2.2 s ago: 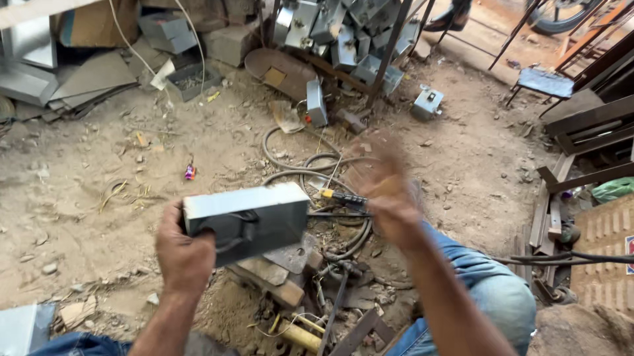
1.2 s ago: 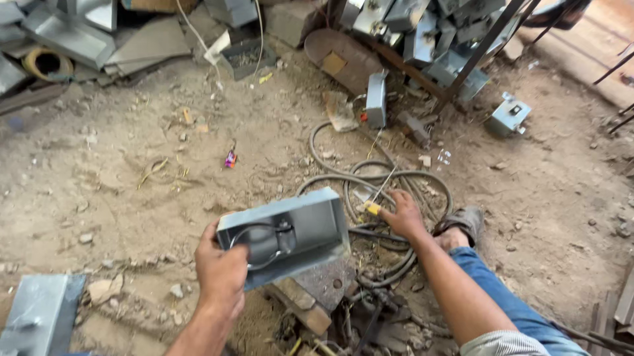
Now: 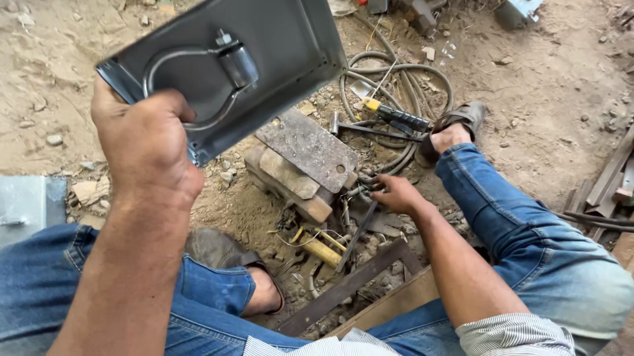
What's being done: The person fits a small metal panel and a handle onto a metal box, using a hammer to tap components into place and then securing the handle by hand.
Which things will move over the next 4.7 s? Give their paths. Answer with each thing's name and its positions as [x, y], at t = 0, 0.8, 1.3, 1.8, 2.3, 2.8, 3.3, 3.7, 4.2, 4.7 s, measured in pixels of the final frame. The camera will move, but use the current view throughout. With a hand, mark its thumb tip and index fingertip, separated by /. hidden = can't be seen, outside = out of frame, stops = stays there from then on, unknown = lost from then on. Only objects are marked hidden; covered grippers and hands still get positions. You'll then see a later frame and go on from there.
grey metal box with ring handle: [223, 74] [241, 88] [249, 100] [257, 100] [248, 94] [251, 97] [254, 105] [294, 148] [301, 151] [301, 151]
steel wrench: hidden hidden hidden hidden hidden [347, 192] [355, 170] [451, 110] [423, 148] [348, 182]
left hand: [186, 100]/[160, 61] [200, 114]/[171, 76] [209, 123]/[180, 84] [217, 128]/[184, 81] [208, 114]/[173, 74] [216, 105]/[186, 74] [224, 120]/[201, 87] [256, 135]/[258, 91] [267, 132]/[279, 100] [281, 127]/[286, 89]
right hand: [374, 200]/[375, 190] [352, 201]/[350, 193] [432, 150]/[436, 147] [430, 154]/[435, 151] [322, 234]/[321, 228] [370, 179]/[373, 185] [376, 170]/[378, 178] [458, 128]/[448, 122] [410, 171]/[386, 164] [338, 205]/[332, 184]

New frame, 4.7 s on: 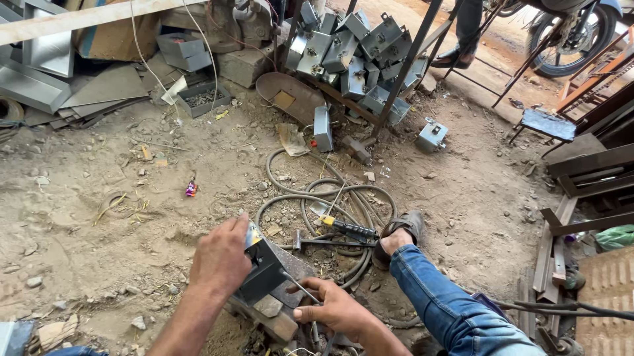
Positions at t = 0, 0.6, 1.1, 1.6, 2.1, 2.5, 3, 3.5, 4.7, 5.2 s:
grey metal box with ring handle: [260, 265] [250, 267] [249, 262] [247, 263] [240, 257] [245, 262] [245, 267] [249, 263] [264, 304] [277, 301]
steel wrench: [302, 289] [293, 272] [267, 264] [261, 266] [262, 263] [261, 264] [268, 264] [275, 264] hidden hidden
left hand: [240, 246]/[245, 216] [226, 234]/[235, 212] [227, 237]/[236, 212] [225, 235]/[235, 210] [213, 236]/[228, 214] [217, 236]/[228, 211] [226, 235]/[234, 215] [221, 238]/[233, 218] [242, 251]/[259, 234] [248, 250]/[263, 233]
right hand: [293, 312]/[289, 293] [300, 283]/[298, 282] [277, 272]/[281, 276] [277, 272]/[282, 276] [271, 285]/[269, 268] [275, 281]/[272, 267] [275, 269]/[275, 277] [286, 281]/[282, 271] [315, 292]/[276, 287] [314, 296]/[270, 300]

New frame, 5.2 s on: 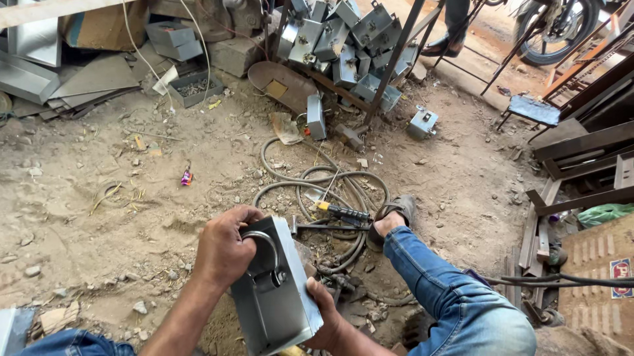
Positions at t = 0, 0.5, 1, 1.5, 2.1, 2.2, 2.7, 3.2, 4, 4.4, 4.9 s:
grey metal box with ring handle: [275, 285] [283, 266] [301, 253] [310, 244] [283, 239] [276, 240] [251, 239] [246, 234] [248, 232] [249, 228] [241, 228]
yellow and black welding electrode holder: [344, 212] [344, 212] [344, 212] [344, 212] [344, 212] [344, 212] [344, 212] [344, 212] [335, 213] [339, 177] [402, 217]
left hand: [246, 237]/[260, 220] [250, 224]/[253, 210] [301, 270]/[289, 252] [336, 302]/[315, 279] [284, 241]/[280, 261] [259, 222]/[266, 245] [215, 214]/[231, 233] [211, 214]/[230, 235] [217, 210]/[234, 231] [222, 205]/[239, 226] [214, 201]/[235, 216]
right hand: [311, 280]/[269, 285] [311, 263]/[274, 260] [335, 251]/[305, 250] [339, 249]/[307, 248] [350, 244]/[311, 235] [347, 245]/[308, 231] [330, 234]/[311, 236] [349, 197]/[348, 197] [337, 225]/[339, 208] [340, 191]/[345, 180] [417, 206]/[401, 205]

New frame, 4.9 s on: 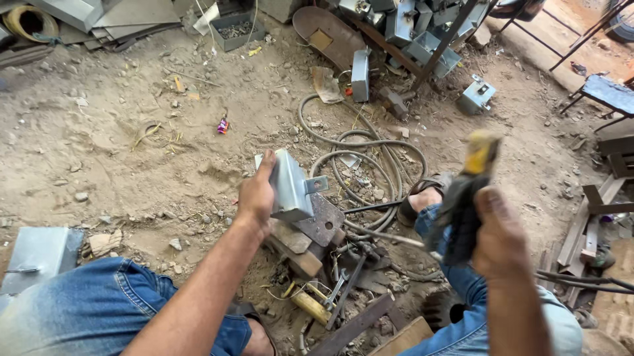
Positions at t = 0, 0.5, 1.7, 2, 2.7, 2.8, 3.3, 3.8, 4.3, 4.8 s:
grey metal box with ring handle: [289, 186] [284, 188] [283, 188] [283, 190] [283, 188] [282, 190] [284, 187] [288, 189] [304, 185] [324, 195]
yellow and black welding electrode holder: [466, 198] [431, 250] [377, 263] [381, 260] [368, 262] [366, 263] [367, 262] [395, 208] [349, 152] [327, 146]
small hammer with cylindrical head: [369, 208] [369, 208] [369, 208] [369, 208] [369, 208] [369, 208] [369, 208] [369, 208] [369, 208] [382, 199]
left hand: [266, 156]/[282, 173] [270, 157]/[280, 177] [268, 159]/[279, 181] [268, 160]/[277, 182] [270, 161]/[279, 185] [270, 161]/[279, 184] [268, 161]/[280, 183] [275, 160]/[284, 183] [292, 169]/[307, 186] [322, 176]/[319, 193]
right hand: [489, 189]/[465, 185] [403, 262]/[417, 233] [350, 286]/[362, 258] [350, 279]/[363, 255] [347, 284]/[355, 260] [348, 284]/[356, 256] [349, 282]/[359, 267] [370, 232]/[391, 225] [355, 152]/[352, 142] [346, 215]/[343, 211]

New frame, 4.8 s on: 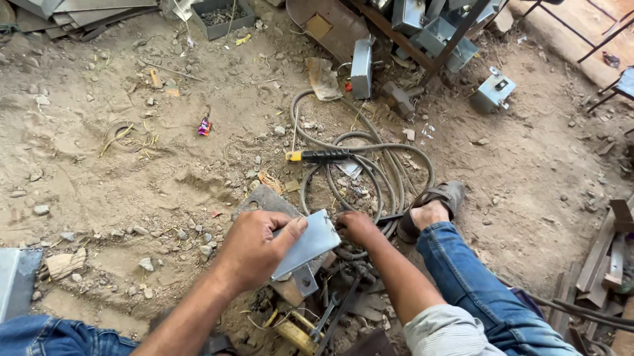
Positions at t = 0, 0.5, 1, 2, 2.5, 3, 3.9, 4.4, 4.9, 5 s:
grey metal box with ring handle: [305, 245] [299, 247] [304, 251] [307, 250] [308, 233] [299, 253] [305, 248] [280, 252] [266, 254] [269, 252]
small hammer with cylindrical head: [381, 221] [381, 221] [340, 192] [379, 204] [424, 226] outside outside outside [370, 317] [408, 340]
left hand: [304, 223]/[301, 239] [298, 228]/[298, 238] [303, 231]/[300, 240] [306, 229]/[304, 241] [308, 207]/[295, 225] [297, 227]/[288, 224] [303, 224]/[301, 222] [289, 235]/[286, 238] [275, 236]/[275, 233] [276, 239]/[276, 236]
right hand: [341, 230]/[339, 225] [346, 223]/[340, 219] [348, 186]/[339, 176] [359, 178]/[359, 165] [394, 202]/[396, 201] outside unknown

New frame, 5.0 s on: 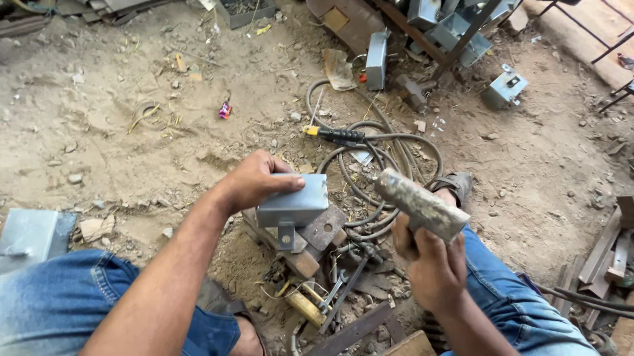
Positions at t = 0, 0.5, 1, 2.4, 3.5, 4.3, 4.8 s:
grey metal box with ring handle: [293, 200] [294, 204] [296, 197] [305, 191] [300, 197] [298, 201] [302, 202]
small hammer with cylindrical head: [421, 216] [357, 206] [407, 237] [572, 236] stops
long ball-peen hammer: [346, 289] [346, 289] [346, 289] [361, 275] [425, 199] [370, 192] [374, 190]
left hand: [301, 187]/[299, 187] [306, 185]/[304, 185] [304, 181]/[301, 184] [308, 174]/[305, 180] [308, 181]/[305, 187] [308, 185]/[302, 192] [309, 186]/[303, 194]
right hand: [410, 231]/[395, 240] [372, 212]/[373, 239] [401, 215]/[398, 224] [372, 238]/[381, 245] [434, 216]/[415, 227] [381, 217]/[378, 244] [380, 207]/[378, 238]

